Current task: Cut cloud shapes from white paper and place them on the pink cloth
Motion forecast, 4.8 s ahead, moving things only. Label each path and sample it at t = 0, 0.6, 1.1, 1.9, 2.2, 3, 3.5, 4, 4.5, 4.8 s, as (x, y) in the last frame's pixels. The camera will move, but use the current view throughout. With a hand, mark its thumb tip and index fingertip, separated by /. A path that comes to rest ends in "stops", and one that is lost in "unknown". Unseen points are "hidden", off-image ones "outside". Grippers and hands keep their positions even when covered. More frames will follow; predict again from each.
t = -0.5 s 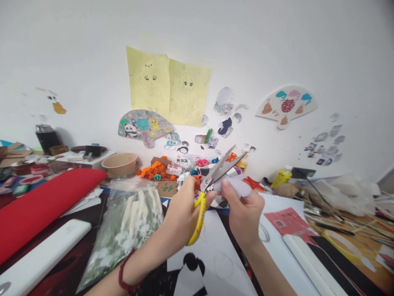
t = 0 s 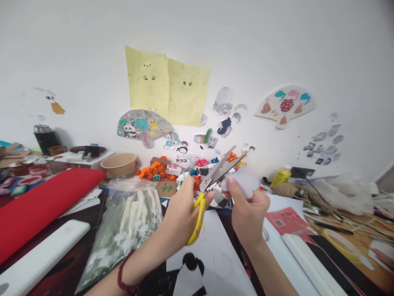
yellow and red handled scissors: (204, 187) (206, 188) (209, 190) (202, 185) (202, 186) (210, 193) stops
white paper cloud cutout: (244, 183) (250, 180) (258, 176) (260, 166) (254, 167) (252, 172) (242, 179) stops
left hand: (210, 191)/(197, 196) (211, 192)/(197, 197) (216, 196)/(200, 201) (212, 193)/(201, 192) (210, 189)/(203, 195) (219, 199)/(209, 198) stops
right hand: (229, 179)/(227, 192) (235, 176)/(233, 182) (241, 175)/(238, 179) (246, 171)/(244, 181) (241, 172)/(238, 181) (236, 175)/(231, 173) (229, 179)/(220, 175) (228, 179)/(219, 169) (228, 180)/(220, 171) (228, 179)/(220, 173)

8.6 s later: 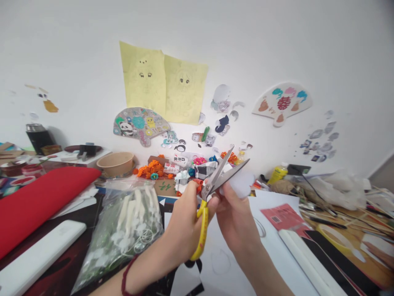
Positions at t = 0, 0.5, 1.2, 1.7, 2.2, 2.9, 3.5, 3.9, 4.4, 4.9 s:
white paper cloud cutout: (239, 183) (242, 182) (245, 179) (247, 177) (251, 173) (254, 171) (257, 170) (257, 168) (255, 167) (247, 169)
left hand: (218, 195)/(209, 197) (217, 196)/(209, 197) (217, 196)/(209, 197) (217, 198)/(206, 202) (217, 198)/(208, 201) (218, 200)/(205, 205) (219, 201)/(205, 205) (218, 199)/(206, 203) (219, 199)/(209, 202) (221, 200)/(213, 196)
right hand: (224, 179)/(220, 172) (225, 178)/(218, 171) (228, 177)/(220, 169) (230, 177)/(224, 179) (230, 177)/(225, 175) (234, 176)/(230, 182) (234, 176)/(231, 185) (238, 174)/(233, 177) (237, 174)/(231, 178) (230, 175)/(224, 175)

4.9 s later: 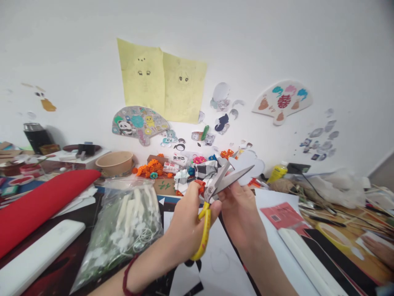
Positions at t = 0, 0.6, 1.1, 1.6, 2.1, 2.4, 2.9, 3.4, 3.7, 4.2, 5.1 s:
yellow and red handled scissors: (208, 195) (208, 196) (208, 196) (209, 196) (209, 197) (209, 196) (209, 196) (210, 197) (210, 197) (210, 197) (185, 177)
white paper cloud cutout: (247, 168) (246, 167) (243, 167) (241, 169) (245, 169) (246, 168) (248, 167) (252, 167) (254, 167) (253, 166) (228, 165)
left hand: (220, 199)/(212, 196) (220, 199)/(212, 196) (219, 200)/(213, 197) (219, 201)/(209, 200) (219, 201)/(208, 202) (220, 202)/(209, 203) (219, 201)/(208, 204) (219, 201)/(207, 205) (218, 201)/(207, 205) (218, 201)/(206, 207) (199, 178)/(194, 186)
right hand: (229, 174)/(223, 174) (232, 176)/(222, 178) (230, 175)/(221, 178) (227, 175)/(219, 178) (231, 175)/(221, 180) (231, 176)/(222, 179) (232, 175)/(226, 181) (233, 175)/(228, 179) (233, 176)/(229, 181) (231, 175)/(230, 182) (222, 176)/(221, 181)

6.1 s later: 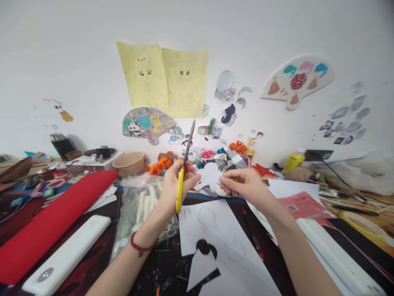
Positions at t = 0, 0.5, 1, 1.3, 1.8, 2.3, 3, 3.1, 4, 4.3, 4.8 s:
yellow and red handled scissors: (184, 165) (185, 166) (188, 168) (181, 164) (177, 204) (177, 211) (170, 213) stops
white paper cloud cutout: (209, 177) (208, 176) (208, 177) (210, 175) (209, 205) (201, 219) (206, 219) (206, 220) (204, 221) (204, 223) (202, 224)
left hand: (202, 174)/(192, 171) (200, 174)/(192, 173) (200, 177)/(194, 175) (190, 169)/(184, 168) (185, 211)/(180, 210) (192, 220)/(185, 215) (188, 216)/(183, 218) (189, 218)/(183, 219) (188, 217)/(186, 226) (193, 223)/(186, 222) (192, 221)/(184, 222)
right hand: (219, 178)/(221, 188) (219, 177)/(219, 184) (220, 177)/(219, 181) (221, 177)/(220, 181) (219, 206)/(219, 209) (210, 219)/(210, 222) (203, 226)/(207, 235) (203, 228)/(208, 239) (202, 231)/(207, 243) (201, 233)/(205, 242) (198, 241)/(199, 237)

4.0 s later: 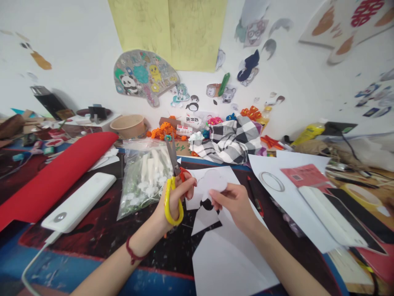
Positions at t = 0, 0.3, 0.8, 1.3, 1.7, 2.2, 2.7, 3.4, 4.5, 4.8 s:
white paper cloud cutout: (212, 183) (211, 184) (209, 185) (210, 183) (212, 180) (209, 184) (207, 189) (200, 180) (203, 179) (206, 183)
left hand: (195, 177)/(192, 186) (200, 183)/(191, 182) (199, 182)/(190, 182) (197, 180)/(192, 184) (196, 180)/(191, 182) (197, 181)/(192, 181) (199, 184)/(189, 181) (191, 176)/(184, 175) (195, 181)/(186, 178) (197, 184)/(188, 180)
right hand: (210, 191)/(213, 202) (208, 193)/(211, 200) (204, 199)/(205, 196) (207, 194)/(209, 200) (211, 188)/(211, 199) (211, 187)/(209, 206) (206, 189)/(200, 203) (207, 189)/(209, 191) (209, 190)/(211, 192) (211, 188)/(215, 197)

